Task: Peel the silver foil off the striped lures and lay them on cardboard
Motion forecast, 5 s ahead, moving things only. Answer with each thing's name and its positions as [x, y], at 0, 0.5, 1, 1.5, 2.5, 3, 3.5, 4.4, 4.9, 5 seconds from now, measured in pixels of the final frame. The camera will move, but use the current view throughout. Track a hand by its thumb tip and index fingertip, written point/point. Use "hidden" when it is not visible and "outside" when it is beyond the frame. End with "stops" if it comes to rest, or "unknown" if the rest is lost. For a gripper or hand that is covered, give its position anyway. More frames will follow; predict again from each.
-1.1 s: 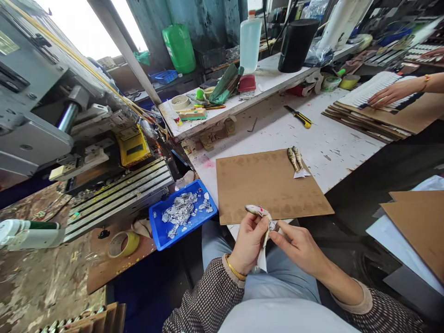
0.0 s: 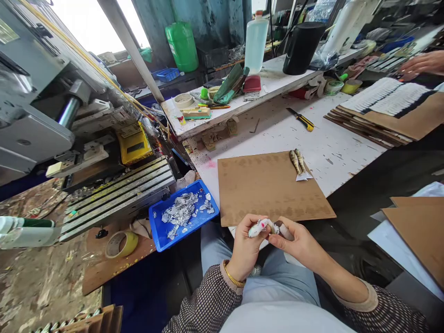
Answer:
left hand: [271, 227]/[267, 222] [273, 231]/[268, 225] [274, 228]/[268, 226] [274, 231]/[269, 224] [275, 228]/[268, 223] [270, 234]/[264, 231] [268, 237]/[263, 230] [270, 236]/[265, 229] [272, 232]/[266, 228] [272, 232]/[266, 228]
right hand: [267, 236]/[280, 239] [266, 241]/[279, 241] [267, 242]/[288, 242] [267, 243]/[286, 241] [266, 242]/[284, 237] [263, 246]/[278, 240] [262, 251]/[276, 243] [264, 252]/[281, 242] [264, 247]/[281, 239] [265, 248]/[282, 240]

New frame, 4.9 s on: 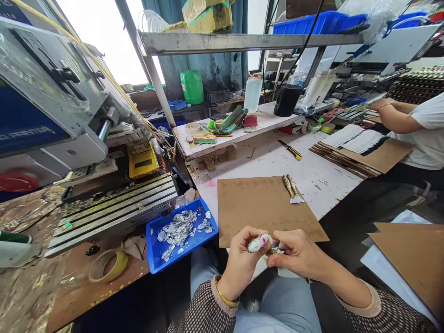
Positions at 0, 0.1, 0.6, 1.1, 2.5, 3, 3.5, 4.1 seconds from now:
striped fish lure: [266, 242] [267, 242] [268, 241] [260, 236] [257, 227] [261, 225] [263, 224] [267, 223]
left hand: [273, 244]/[267, 242] [273, 243]/[267, 242] [272, 243]/[267, 242] [263, 237]/[260, 234] [256, 224]/[255, 222] [260, 222]/[259, 222] [262, 222]/[259, 220] [266, 218]/[263, 218]
right hand: [265, 263]/[281, 257] [267, 264]/[282, 257] [268, 261]/[284, 260] [273, 246]/[270, 242] [271, 242]/[265, 240] [274, 242]/[268, 237] [275, 240]/[269, 236] [279, 235]/[272, 230]

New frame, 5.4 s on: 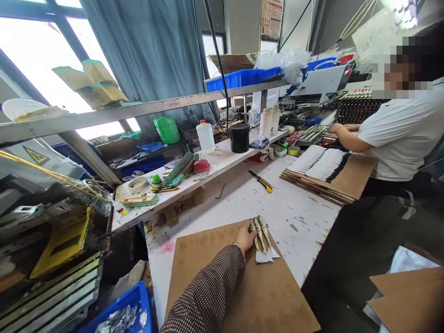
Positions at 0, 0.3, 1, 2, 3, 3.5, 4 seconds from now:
striped fish lure: [256, 238] [257, 237] [252, 219] stops
blue tray of foil scraps: [119, 316] [119, 316] outside outside outside outside outside
brown cardboard work sheet: [232, 282] [232, 282] [232, 282] [236, 297] [219, 268] stops
small metal snips: hidden outside [167, 308] outside [256, 299] hidden hidden
left hand: [259, 233]/[253, 222] [255, 236]/[248, 223] outside outside outside outside unknown

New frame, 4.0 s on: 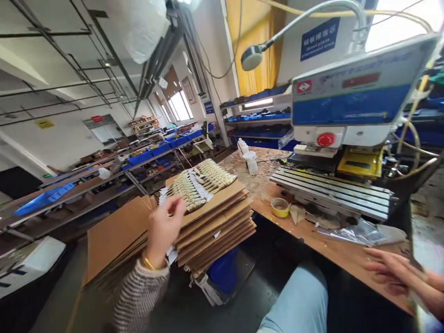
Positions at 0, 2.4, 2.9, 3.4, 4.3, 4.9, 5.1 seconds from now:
cardboard sheet with rows of foiled lures: [200, 188] outside hidden hidden hidden hidden hidden
left hand: [185, 202]/[184, 196] [324, 226]/[303, 225] unknown

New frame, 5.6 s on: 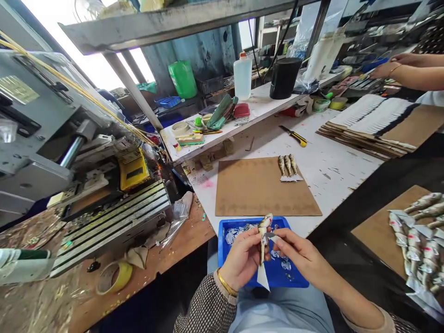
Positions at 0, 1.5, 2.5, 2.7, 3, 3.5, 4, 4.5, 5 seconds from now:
striped fish lure: [264, 240] [270, 248] [271, 245] [271, 245] [273, 246] [275, 247] [276, 248] [274, 247] [276, 244]
small metal snips: [275, 239] hidden [290, 256] [290, 257] [292, 258] [292, 256] [290, 256] [292, 254] [293, 253]
left hand: [264, 235]/[270, 230] [273, 249]/[281, 245] [276, 242]/[277, 240] [277, 241]/[276, 239] [279, 248]/[279, 247] [278, 246]/[280, 245] [280, 247]/[280, 245] [278, 245]/[279, 243] [276, 246]/[276, 238]
right hand: [276, 241]/[269, 239] [279, 253]/[285, 267] [277, 257]/[285, 260] [278, 256]/[285, 259] [279, 261]/[288, 266] [279, 260]/[296, 265] [278, 259]/[293, 266] [279, 260]/[293, 269] [274, 259]/[293, 261]

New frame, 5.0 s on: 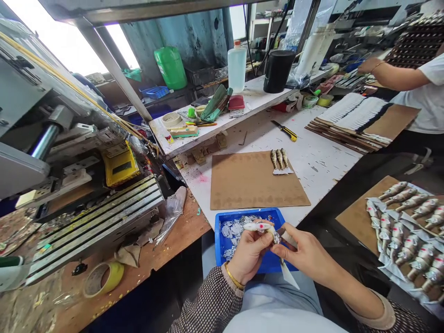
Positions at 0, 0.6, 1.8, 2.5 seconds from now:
right hand: [270, 246]/[288, 247] [268, 241]/[285, 245] [270, 248]/[288, 250] [281, 242]/[278, 241]

